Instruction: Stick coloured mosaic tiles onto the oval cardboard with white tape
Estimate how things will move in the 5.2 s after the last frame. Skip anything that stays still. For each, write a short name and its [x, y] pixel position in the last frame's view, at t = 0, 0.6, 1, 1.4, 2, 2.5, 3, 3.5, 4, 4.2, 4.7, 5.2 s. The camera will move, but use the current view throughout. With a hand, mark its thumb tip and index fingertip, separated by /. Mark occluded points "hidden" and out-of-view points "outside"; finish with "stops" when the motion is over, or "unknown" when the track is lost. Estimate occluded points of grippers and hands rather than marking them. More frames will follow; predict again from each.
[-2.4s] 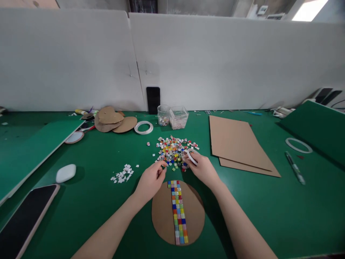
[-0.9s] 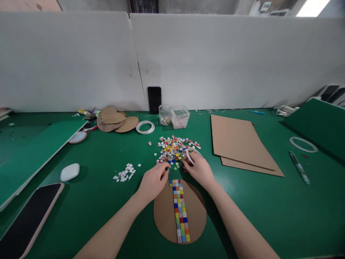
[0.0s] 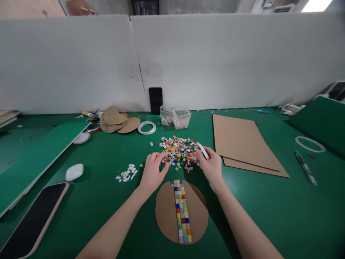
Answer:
white tape roll: [203, 151] [213, 154] [208, 160] [208, 160] [206, 162] [205, 156] [205, 157] [194, 163] [196, 165] stops
left hand: [169, 163]/[168, 156] [182, 159]/[180, 156] [178, 157]/[178, 157] [182, 159]/[178, 156] [179, 157]/[175, 158] [187, 160]/[184, 151] [176, 151]/[173, 146] [179, 165]/[183, 156] [179, 168]/[184, 156] [180, 167]/[183, 157] [182, 168]/[184, 156] [177, 166]/[182, 157]
right hand: [196, 149]/[196, 150] [215, 144]/[211, 153] [202, 149]/[199, 154] [201, 149]/[200, 155] [197, 152]/[198, 158] [191, 151]/[193, 167] [191, 151]/[185, 154] [183, 160]/[186, 175] [181, 163]/[176, 171] [181, 163]/[176, 171] [183, 162]/[178, 168] [181, 163]/[179, 171]

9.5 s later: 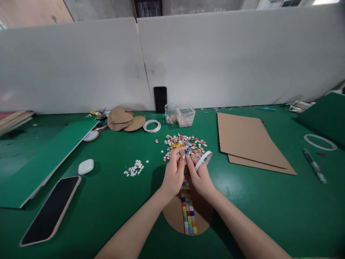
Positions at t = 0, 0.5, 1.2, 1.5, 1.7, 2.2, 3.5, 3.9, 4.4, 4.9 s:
left hand: [184, 157]/[185, 149] [181, 155]/[184, 150] [184, 162]/[188, 151] [182, 158]/[185, 149] [182, 159]/[185, 149] [183, 160]/[188, 151] [179, 152]/[178, 145] [172, 149]/[172, 146] [129, 150]/[128, 148] [134, 152]/[136, 151]
right hand: [187, 158]/[184, 166] [188, 158]/[185, 166] [186, 161]/[183, 168] [186, 161]/[185, 170] [187, 161]/[185, 168] [188, 159]/[187, 167] [190, 157]/[192, 168] [189, 158]/[190, 168] [185, 160]/[187, 170] [185, 160]/[187, 170]

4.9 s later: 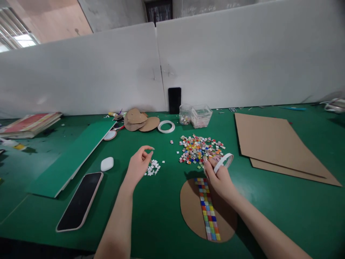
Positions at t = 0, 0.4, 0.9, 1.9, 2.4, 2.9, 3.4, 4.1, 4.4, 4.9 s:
left hand: [152, 152]/[154, 151] [156, 153]/[157, 151] [155, 155]/[158, 154] [158, 161]/[159, 152] [158, 162]/[160, 154] [158, 160]/[160, 160] [157, 163]/[161, 157] [159, 159]/[148, 167] [157, 157]/[156, 163] [154, 156]/[153, 141]

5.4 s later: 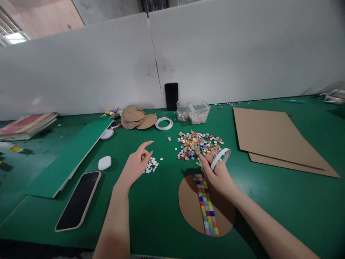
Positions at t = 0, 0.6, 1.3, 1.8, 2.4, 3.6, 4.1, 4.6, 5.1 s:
white tape roll: [220, 159] [221, 159] [222, 158] [224, 157] [221, 158] [216, 159] [208, 167] [196, 156] [200, 154]
left hand: [152, 152]/[153, 142] [157, 161]/[157, 152] [175, 148]/[172, 153] [178, 144]/[177, 151] [186, 147]/[182, 153] [206, 165]/[205, 167] [199, 161]/[206, 153] [187, 150]/[192, 144] [192, 153]/[197, 141]
right hand: [202, 159]/[205, 170] [202, 159]/[206, 169] [203, 158]/[206, 168] [204, 157]/[207, 167] [201, 158]/[205, 167] [204, 156]/[205, 170] [195, 178]/[206, 188] [206, 160]/[195, 167] [203, 159]/[195, 165]

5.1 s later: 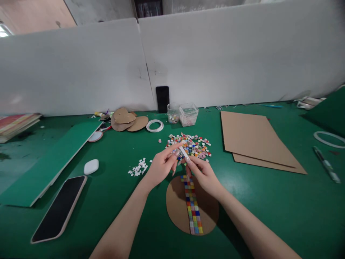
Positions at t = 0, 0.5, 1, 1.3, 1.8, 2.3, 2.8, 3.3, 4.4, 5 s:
white tape roll: [185, 156] [179, 161] [177, 161] [179, 158] [185, 154] [187, 154] [186, 152] [184, 152] [186, 159] [185, 161]
left hand: [178, 155]/[183, 143] [165, 143]/[166, 147] [166, 145]/[172, 152] [168, 153]/[171, 145] [169, 156]/[172, 145] [171, 150]/[176, 149] [173, 152]/[180, 150] [170, 148]/[170, 159] [169, 145]/[175, 148] [177, 152]/[183, 158]
right hand: [188, 161]/[181, 167] [185, 165]/[181, 175] [185, 166]/[180, 176] [187, 164]/[182, 173] [191, 158]/[186, 167] [192, 158]/[187, 165] [190, 158]/[187, 166] [189, 159]/[185, 165] [194, 161]/[197, 173] [193, 163]/[201, 173]

